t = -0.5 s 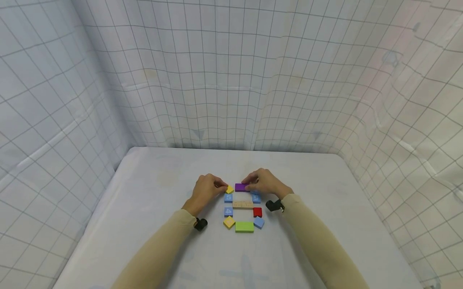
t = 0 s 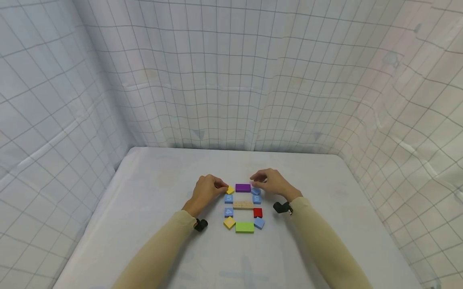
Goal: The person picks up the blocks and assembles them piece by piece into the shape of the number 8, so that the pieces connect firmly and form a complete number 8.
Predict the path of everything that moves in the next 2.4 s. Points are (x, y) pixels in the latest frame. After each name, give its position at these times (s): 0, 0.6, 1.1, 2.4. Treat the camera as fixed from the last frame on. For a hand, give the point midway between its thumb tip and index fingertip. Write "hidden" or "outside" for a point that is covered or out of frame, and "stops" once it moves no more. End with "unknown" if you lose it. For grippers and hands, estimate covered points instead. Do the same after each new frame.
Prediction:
right hand: (244, 183) (249, 189) (249, 189) (252, 193)

